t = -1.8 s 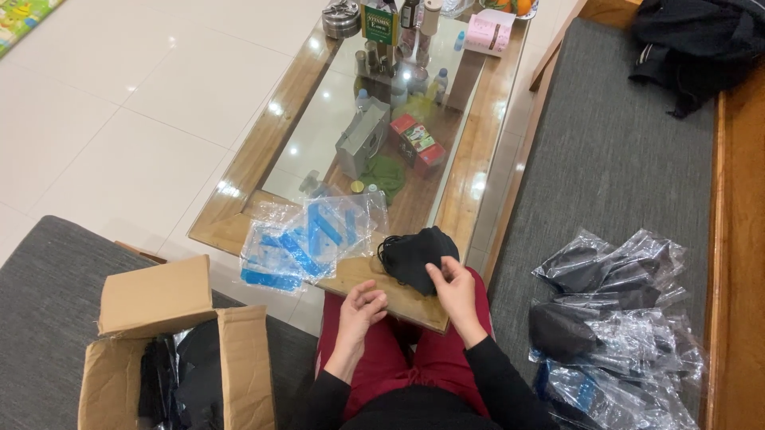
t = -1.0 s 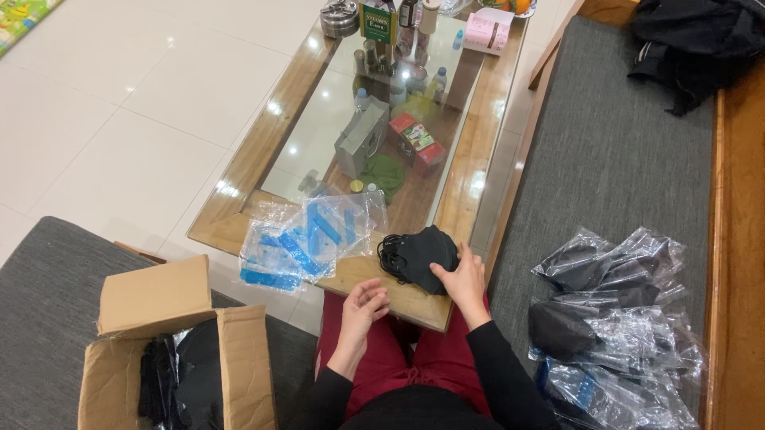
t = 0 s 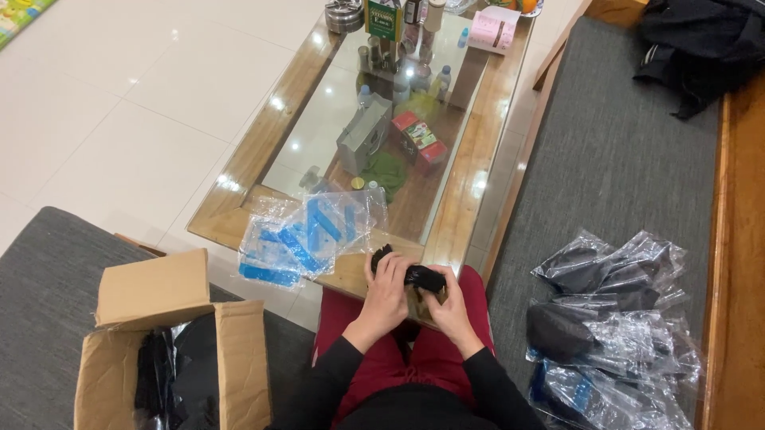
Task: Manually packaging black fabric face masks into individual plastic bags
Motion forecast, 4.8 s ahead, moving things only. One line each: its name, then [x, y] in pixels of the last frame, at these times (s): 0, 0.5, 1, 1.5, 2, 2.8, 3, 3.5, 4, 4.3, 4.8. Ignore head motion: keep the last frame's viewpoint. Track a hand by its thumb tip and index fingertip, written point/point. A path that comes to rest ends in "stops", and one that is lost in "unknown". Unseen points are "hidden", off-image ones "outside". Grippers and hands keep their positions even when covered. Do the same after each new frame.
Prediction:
stack of black face masks: [415, 275] [419, 279] [420, 276] [411, 278] [408, 282] [424, 278] [426, 275] [406, 253] [408, 260] [420, 253] [405, 265]
clear plastic bag with blue print: [347, 220] [347, 220] [347, 220] [347, 220] [347, 220] [360, 235] [368, 239] [369, 234] [359, 229] [365, 233] [369, 229]
left hand: [398, 293]/[416, 259] [404, 295]/[421, 261] [404, 290]/[425, 261] [395, 261]/[377, 244] [384, 258]/[391, 250] [365, 268]/[367, 254] [372, 266]/[361, 268] [380, 255]/[376, 256] [371, 256]/[369, 254] [373, 261]/[372, 261] [374, 256]/[372, 254]
right hand: [418, 289]/[424, 268] [427, 294]/[433, 268] [428, 293]/[430, 267] [410, 286]/[418, 265] [407, 282]/[420, 259] [430, 277]/[435, 271] [431, 275]/[437, 265] [406, 254]/[421, 237] [407, 259]/[414, 246] [419, 252]/[426, 241] [407, 262]/[411, 254]

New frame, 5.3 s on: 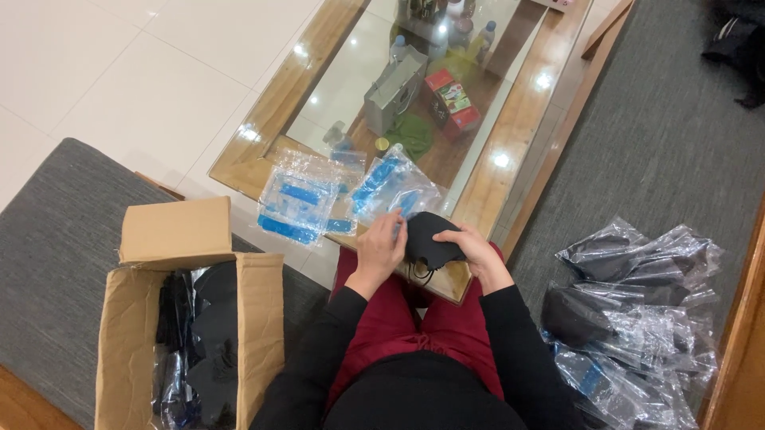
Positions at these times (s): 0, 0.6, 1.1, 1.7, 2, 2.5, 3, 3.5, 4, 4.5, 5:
stack of black face masks: [430, 239] [440, 233] [431, 219] [440, 237] [408, 241] [447, 251] [495, 249] [582, 274] [568, 269] stops
clear plastic bag with blue print: [398, 191] [413, 206] [423, 210] [441, 236] [408, 244] [448, 250] [497, 248] [593, 275] [570, 264] stops
left hand: [402, 224]/[401, 223] [415, 235]/[359, 209] [431, 242]/[422, 229] [406, 240]/[398, 210] [387, 223]/[393, 214] [418, 267]/[413, 224] [421, 246]/[428, 221] [423, 249]/[428, 227] [419, 246]/[423, 225] [371, 243]/[374, 222] [110, 356]/[90, 341]
right hand: [435, 236]/[438, 230] [442, 224]/[448, 219] [452, 210]/[449, 204] [449, 250]/[452, 231] [447, 240]/[493, 203] [438, 274]/[459, 231] [480, 257]/[503, 238] [580, 279]/[603, 286] [605, 294]/[660, 313] [430, 241]/[442, 216] [388, 230]/[395, 202]

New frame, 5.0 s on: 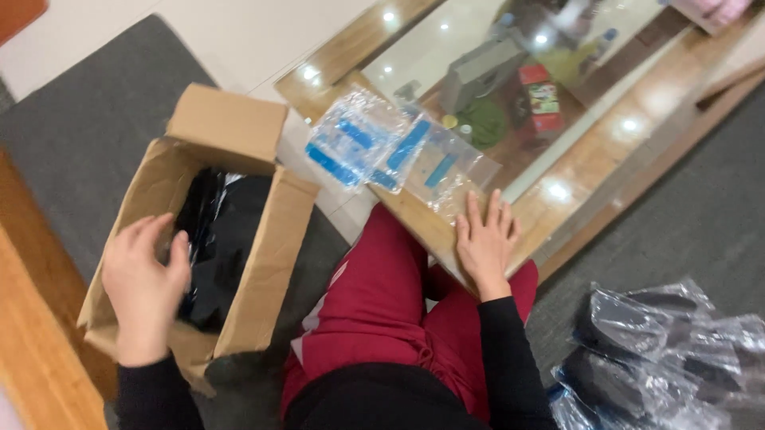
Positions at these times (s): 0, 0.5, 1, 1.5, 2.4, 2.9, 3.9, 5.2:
stack of black face masks: [233, 245] [233, 245] [233, 245] [229, 240] [465, 250] [476, 244] [474, 225] [442, 220]
left hand: [179, 238]/[167, 219] [184, 251]/[177, 237] [216, 247]/[196, 230] [236, 238]/[207, 219] [441, 244]/[473, 228] [460, 247]/[496, 222] [476, 241]/[472, 225] [448, 239]/[434, 219]
right hand: [459, 216]/[473, 192] [469, 210]/[495, 181] [466, 208]/[493, 180] [463, 210]/[493, 182] [465, 272]/[487, 224] [477, 260]/[491, 235] [495, 244]/[537, 224] [526, 253]/[536, 251]

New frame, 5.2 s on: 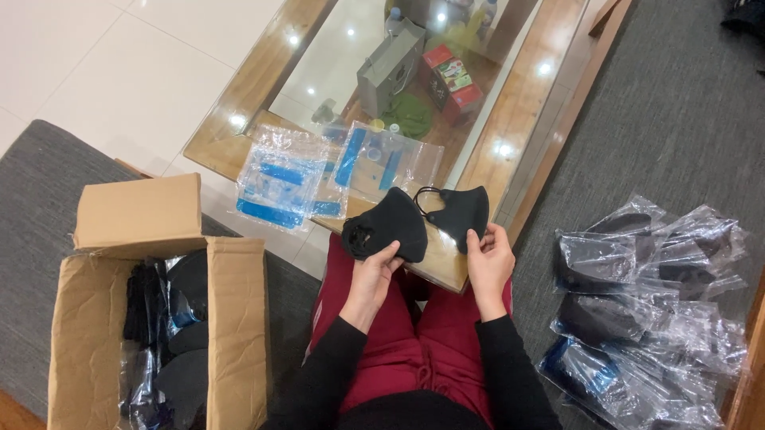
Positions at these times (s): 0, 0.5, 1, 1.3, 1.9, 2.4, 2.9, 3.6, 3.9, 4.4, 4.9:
black fabric face mask: hidden hidden hidden hidden hidden [395, 230] [400, 233] [461, 210] stops
left hand: [398, 245]/[380, 231] [404, 246]/[387, 227] [404, 244]/[390, 227] [404, 246]/[392, 230] [403, 248]/[392, 232] [405, 246]/[394, 234] [409, 249]/[397, 233] [405, 251]/[391, 230] [405, 250]/[390, 229] [405, 250]/[390, 232] [407, 251]/[396, 232]
right hand: [472, 233]/[481, 228] [470, 231]/[478, 217] [470, 231]/[478, 213] [437, 240]/[434, 220] [418, 248]/[421, 231] [411, 249]/[418, 241] [429, 246]/[432, 237] [467, 234]/[486, 218] [464, 235]/[474, 219] [465, 236]/[473, 219] [435, 242]/[440, 222]

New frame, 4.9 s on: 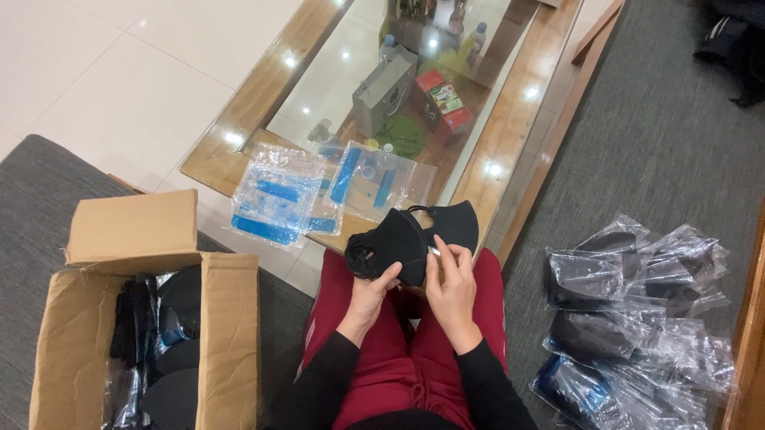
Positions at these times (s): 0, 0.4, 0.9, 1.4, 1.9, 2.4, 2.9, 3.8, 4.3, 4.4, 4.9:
black fabric face mask: hidden hidden hidden hidden hidden hidden [400, 247] [444, 229] [455, 227] stops
right hand: [430, 257]/[434, 238] [419, 262]/[426, 238] [417, 264]/[425, 242] [415, 264]/[422, 256] [421, 261]/[426, 242] [415, 263]/[421, 242] [413, 264]/[422, 248] [448, 252]/[454, 251] [463, 248]/[477, 242] [465, 249]/[482, 239] [462, 250]/[479, 233]

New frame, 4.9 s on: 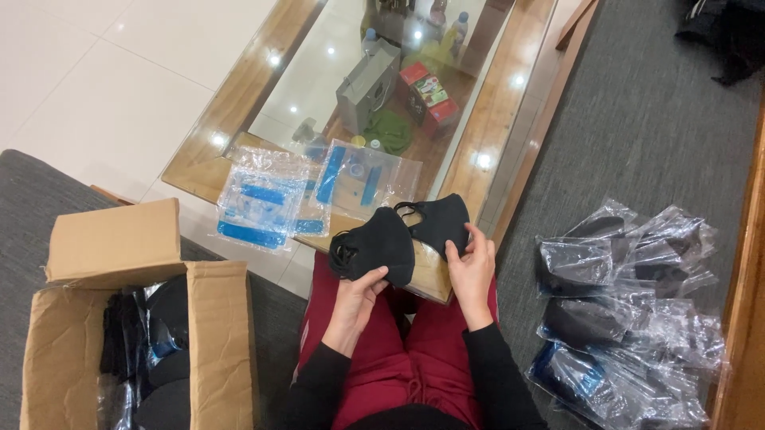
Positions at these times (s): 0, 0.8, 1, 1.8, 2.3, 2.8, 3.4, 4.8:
black fabric face mask: hidden hidden hidden [387, 252] [422, 229] [437, 224] [436, 225] [442, 223]
right hand: [450, 245]/[467, 227] [411, 263]/[420, 234] [409, 264]/[419, 232] [410, 262]/[413, 261] [437, 246]/[442, 242] [452, 243]/[462, 233] [454, 244]/[454, 232] [413, 260]/[416, 255]

